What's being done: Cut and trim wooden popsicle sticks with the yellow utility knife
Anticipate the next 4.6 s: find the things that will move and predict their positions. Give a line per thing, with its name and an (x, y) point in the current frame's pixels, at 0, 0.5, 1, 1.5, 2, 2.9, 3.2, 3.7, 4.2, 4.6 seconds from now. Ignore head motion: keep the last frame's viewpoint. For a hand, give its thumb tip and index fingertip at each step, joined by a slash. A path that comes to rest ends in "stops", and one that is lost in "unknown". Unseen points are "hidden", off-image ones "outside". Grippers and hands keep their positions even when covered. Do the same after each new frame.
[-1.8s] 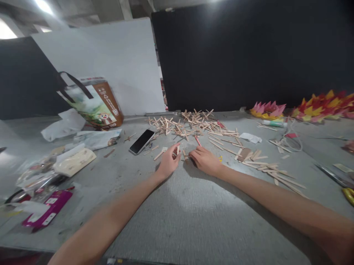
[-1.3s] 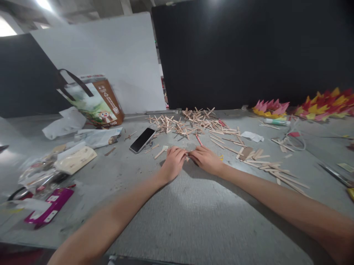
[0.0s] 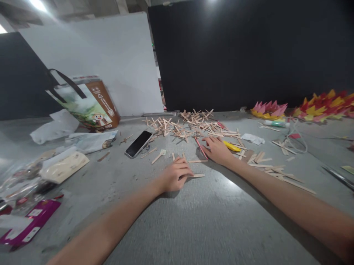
pink pencil: (201, 149) (200, 145) (204, 145) (207, 143) (209, 139) (210, 140) (210, 138) (205, 139) (202, 141) (200, 145)
wooden popsicle stick: (195, 176) (192, 172) (190, 170) (189, 169) (187, 167) stops
short wooden stick piece: (184, 156) (184, 156) (184, 156) hidden hidden (185, 163) stops
left hand: (189, 175)/(195, 178) (189, 178)/(198, 174) (190, 173)/(200, 170) (190, 170)/(194, 168) (188, 171)/(189, 166) (188, 168)/(189, 158) (189, 171)/(190, 160) (191, 174)/(190, 157) stops
right hand: (202, 146)/(202, 142) (202, 150)/(197, 149) (204, 151)/(203, 154) (207, 150)/(203, 148) (204, 147)/(204, 142) (202, 149)/(201, 158) (201, 150)/(197, 158) (201, 150)/(198, 158) (200, 151)/(196, 157) (199, 157)/(194, 162)

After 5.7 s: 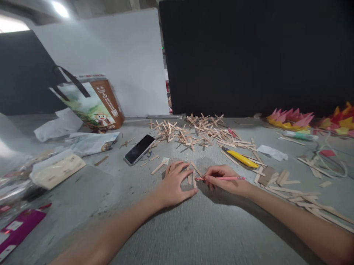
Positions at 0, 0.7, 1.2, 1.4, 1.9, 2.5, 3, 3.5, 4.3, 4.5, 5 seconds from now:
left hand: (197, 192)/(195, 172) (199, 195)/(197, 178) (199, 195)/(196, 177) (199, 194)/(195, 175) (199, 193)/(193, 166) stops
right hand: (205, 177)/(207, 184) (208, 170)/(208, 175) (206, 179)/(208, 185) stops

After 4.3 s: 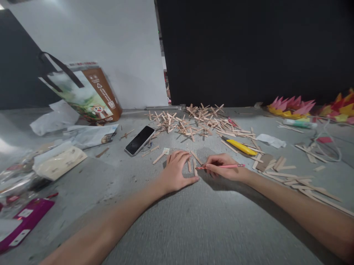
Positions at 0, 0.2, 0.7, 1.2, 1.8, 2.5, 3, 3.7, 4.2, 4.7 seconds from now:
left hand: (199, 180)/(194, 157) (200, 180)/(193, 157) (200, 180)/(193, 157) (200, 181)/(194, 158) (200, 181)/(194, 159) (200, 180)/(194, 159) (200, 180)/(194, 159) (200, 180)/(196, 161) (192, 169)/(197, 167) (193, 172)/(194, 173)
right hand: (205, 167)/(209, 172) (204, 167)/(209, 173) (205, 167)/(209, 173) (205, 167)/(209, 173) (205, 168)/(209, 173) (204, 168)/(209, 173) (204, 167)/(209, 173) (204, 168)/(209, 173) (209, 159)/(203, 162) (204, 171)/(208, 175)

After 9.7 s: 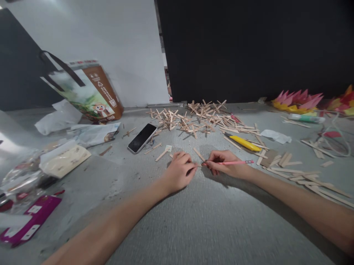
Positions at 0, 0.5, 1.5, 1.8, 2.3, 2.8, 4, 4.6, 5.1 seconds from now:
yellow utility knife: (243, 143) (243, 143) (243, 143) (243, 143) (243, 143) (243, 143) (243, 143) (245, 143) (233, 143)
pink pencil: (228, 163) (228, 163) (231, 163) (230, 163) (230, 162) (230, 162) (224, 162) (214, 161) (214, 161)
right hand: (206, 163)/(211, 167) (206, 164)/(211, 168) (208, 159)/(210, 163) (207, 159)/(210, 163) (208, 159)/(210, 163) (208, 159)/(210, 164) (216, 151)/(209, 148) (222, 147)/(228, 138) (233, 145)/(231, 142)

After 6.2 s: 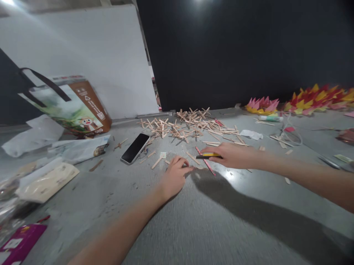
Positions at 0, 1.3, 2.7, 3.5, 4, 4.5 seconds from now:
yellow utility knife: (212, 155) (213, 167) (206, 162) (202, 163) (202, 167) (204, 169)
wooden popsicle stick: (196, 167) (197, 170) (188, 167) (187, 162) (185, 169) (182, 162)
left hand: (183, 170)/(195, 170) (186, 169)/(195, 171) (173, 166)/(178, 153) (184, 165)/(182, 149) (183, 164)/(184, 154) (185, 166)/(186, 156)
right hand: (211, 158)/(204, 157) (212, 167)/(203, 169) (205, 162)/(205, 166) (201, 168)/(193, 160) (202, 171)/(193, 164) (205, 173)/(195, 167)

